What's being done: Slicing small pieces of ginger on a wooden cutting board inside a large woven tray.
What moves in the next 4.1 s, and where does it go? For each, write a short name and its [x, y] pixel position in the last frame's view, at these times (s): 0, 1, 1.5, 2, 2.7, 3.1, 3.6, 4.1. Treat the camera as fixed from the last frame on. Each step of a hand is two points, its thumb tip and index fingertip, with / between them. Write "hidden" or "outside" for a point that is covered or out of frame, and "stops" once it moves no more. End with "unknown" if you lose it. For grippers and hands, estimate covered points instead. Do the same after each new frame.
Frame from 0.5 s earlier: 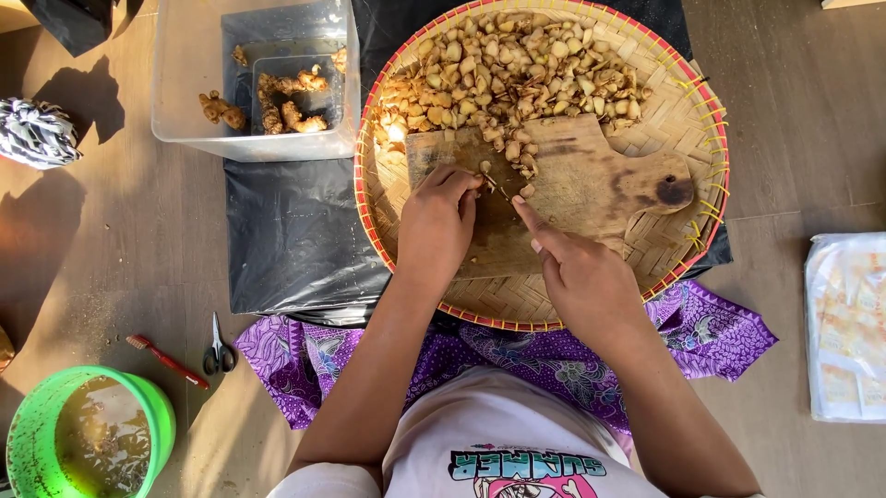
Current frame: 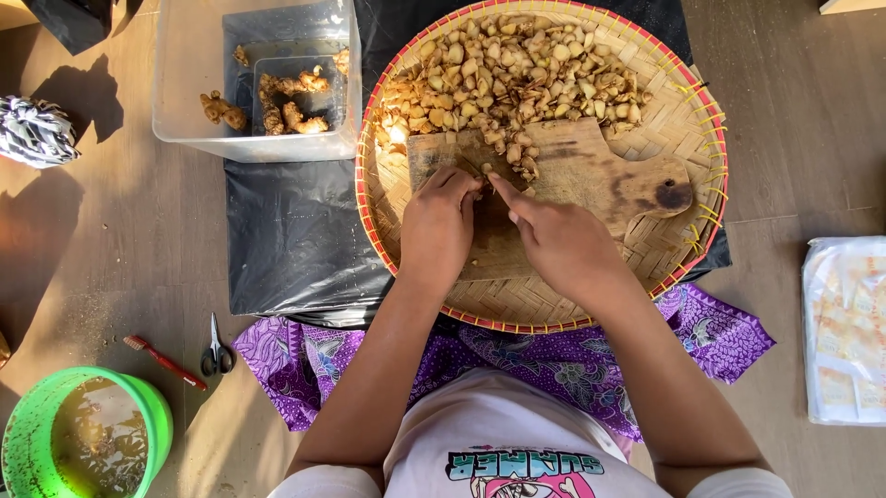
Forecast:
small kitchen knife: [489, 178] [511, 197] [497, 185] [521, 190] [522, 187] [518, 200] [525, 203] [516, 210]
left hand: [466, 192]/[477, 189] [468, 192]/[479, 190] [469, 192]/[478, 189] [467, 195]/[484, 161] [466, 197]/[474, 164] [481, 197]/[479, 183] [489, 205]/[481, 177] [488, 206]/[475, 186]
right hand: [524, 213]/[497, 186] [553, 242]/[523, 206] [539, 227]/[509, 200] [557, 231]/[531, 201] [556, 225]/[533, 194] [550, 241]/[526, 203] [558, 246]/[535, 210] [541, 251]/[516, 213]

